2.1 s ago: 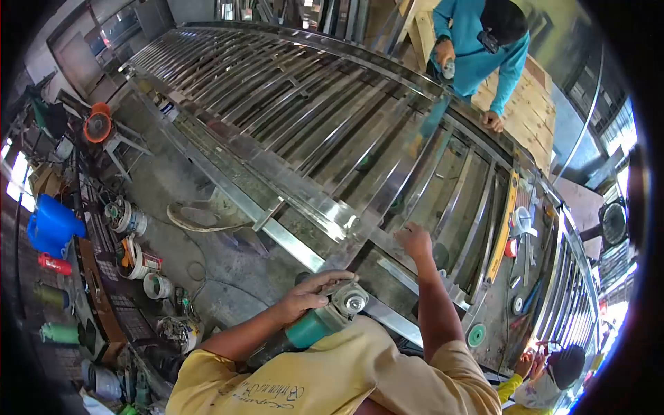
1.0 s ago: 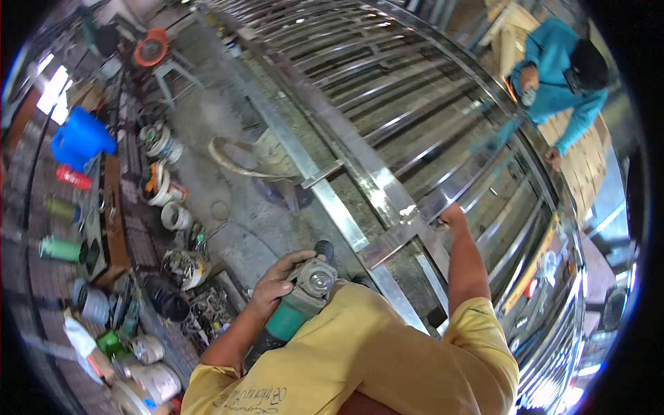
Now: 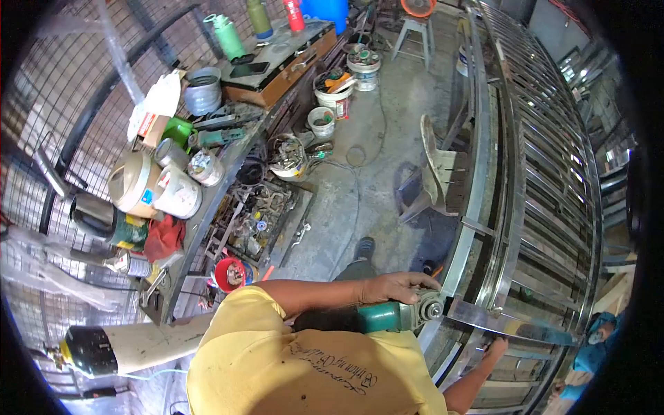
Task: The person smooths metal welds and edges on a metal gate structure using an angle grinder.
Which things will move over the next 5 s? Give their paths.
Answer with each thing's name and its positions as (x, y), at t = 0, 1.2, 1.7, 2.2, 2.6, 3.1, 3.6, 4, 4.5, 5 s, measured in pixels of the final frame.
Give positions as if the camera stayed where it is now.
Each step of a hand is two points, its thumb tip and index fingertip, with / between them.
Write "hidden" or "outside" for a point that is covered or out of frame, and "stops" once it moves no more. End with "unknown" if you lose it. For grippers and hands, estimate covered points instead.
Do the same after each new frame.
teal and black angle grinder: (376, 317) (453, 127) (475, 137) (490, 162) (491, 161) (488, 175) (488, 181) (497, 203) hidden hidden
reddish-brown flap disc: hidden hidden hidden hidden hidden hidden hidden hidden (328, 115) (321, 126)
left hand: (418, 301)/(441, 291) (467, 101)/(474, 106) (480, 112)/(484, 120) (496, 139)/(492, 148) (499, 138)/(493, 147) (499, 143)/(491, 153) (446, 108)/(445, 116) (334, 127)/(331, 129) (326, 119)/(323, 120) (321, 128)/(319, 126)
right hand: (498, 337)/(494, 337) (465, 128)/(468, 133) (474, 130)/(476, 137) (488, 153)/(489, 161) (483, 161)/(498, 173) (478, 175)/(495, 182) (478, 184)/(495, 187) (485, 204)/(505, 207) (432, 169)/(448, 174) (423, 172)/(438, 177)

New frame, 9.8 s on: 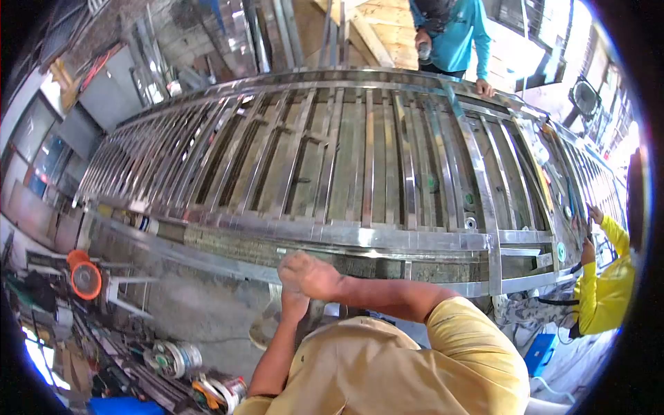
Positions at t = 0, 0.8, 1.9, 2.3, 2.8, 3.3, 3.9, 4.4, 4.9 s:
right hand: (294, 282)/(285, 273) (302, 287)/(287, 275) (297, 278)/(293, 263) (295, 276)/(295, 268) (296, 275)/(290, 264) (298, 276)/(291, 264) (299, 279)/(290, 268) (296, 277)/(293, 268) (308, 269)/(301, 265)

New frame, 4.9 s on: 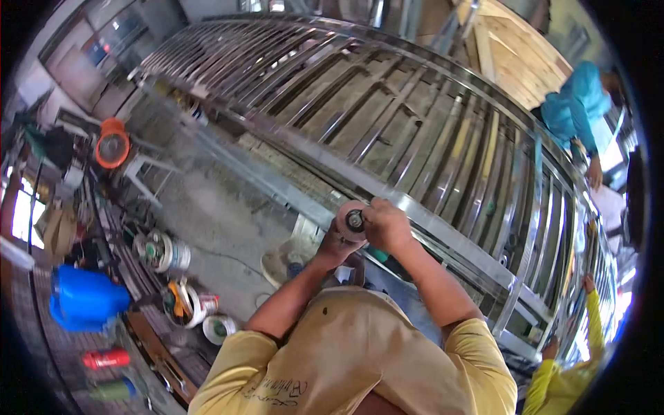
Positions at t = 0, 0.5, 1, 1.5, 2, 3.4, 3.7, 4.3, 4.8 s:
teal and black angle grinder: (378, 252) (376, 252) (379, 251) (379, 251) (396, 269) (460, 351) (483, 355) (497, 345) (498, 349)
reddish-brown flap disc: (354, 220) (355, 220) (359, 220) (364, 216) (389, 228) (523, 327) (523, 337) (522, 322) (531, 334)
round metal lock nut: (356, 220) (354, 220) (359, 220) (364, 216) (389, 228) hidden (509, 330) (522, 322) (531, 334)
left hand: (366, 242)/(358, 213) (367, 239)/(358, 210) (367, 243)/(357, 213) (344, 237)/(345, 229) (352, 242)/(356, 234) (489, 328)/(490, 310) (504, 334)/(496, 332) (521, 327)/(510, 320) (521, 334)/(516, 317)
right hand: (369, 223)/(365, 217) (369, 226)/(365, 219) (377, 240)/(385, 222) (383, 278)/(392, 257) (401, 301)/(407, 276) (514, 378)/(556, 348) (527, 369)/(537, 347) (539, 366)/(540, 353) (530, 356)/(532, 350)

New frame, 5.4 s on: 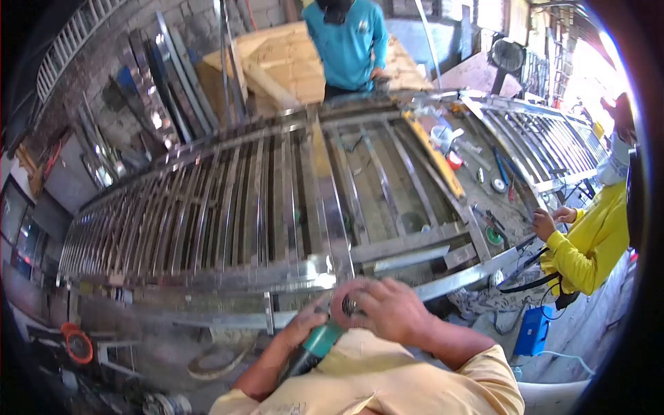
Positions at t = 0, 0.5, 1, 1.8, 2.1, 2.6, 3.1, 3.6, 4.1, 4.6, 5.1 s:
teal and black angle grinder: (320, 340) (324, 344) (318, 330) (347, 301) (367, 296) (446, 310) (452, 296) (412, 272) (370, 246) (360, 231) (348, 228)
reddish-brown flap disc: (355, 304) (358, 310) (345, 282) (343, 251) (358, 245) (471, 265) (469, 239) (383, 236) (339, 254) (335, 244) (325, 240)
round metal lock nut: (351, 305) (348, 294) (346, 282) (344, 252) (357, 246) (471, 266) (469, 239) hidden hidden hidden hidden
left hand: (325, 317)/(334, 297) (330, 317)/(344, 293) (320, 299)/(328, 282) (343, 237)/(346, 226) (298, 198)/(302, 202) (367, 223)/(361, 218) (433, 342)/(432, 313) (423, 322)/(425, 300) (384, 248)/(398, 255) (364, 227)/(390, 226) (355, 225)/(376, 221)
right hand: (360, 314)/(361, 301) (353, 329)/(346, 290) (327, 301)/(348, 254) (344, 319)/(332, 287) (374, 290)/(358, 261) (479, 302)/(443, 283) (479, 286)/(454, 269) (411, 268)/(411, 247) (363, 267)/(368, 221) (365, 237)/(350, 211) (358, 233)/(335, 210)

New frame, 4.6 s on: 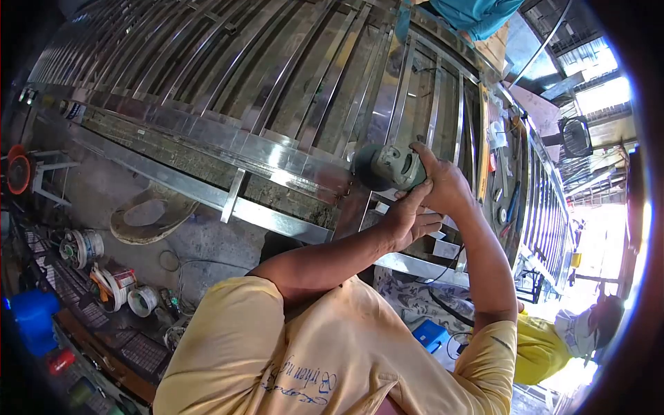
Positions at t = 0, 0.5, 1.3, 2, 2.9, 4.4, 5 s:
teal and black angle grinder: (412, 175) (401, 161) (401, 159) (409, 165) stops
reddish-brown flap disc: (372, 167) (364, 155) (363, 152) (367, 152) (370, 153) (366, 161) (368, 158)
left hand: (425, 179)/(438, 192) (416, 168)/(431, 177) (411, 163)/(430, 172) (408, 167)/(433, 177) (410, 170)/(432, 180) (409, 177)/(433, 187) (407, 176)/(432, 186)
right hand: (415, 188)/(417, 146) (410, 177)/(402, 131) (406, 171)/(395, 130) (406, 173)/(394, 134) (407, 173)/(395, 135) (405, 178)/(389, 140) (405, 178)/(392, 140)

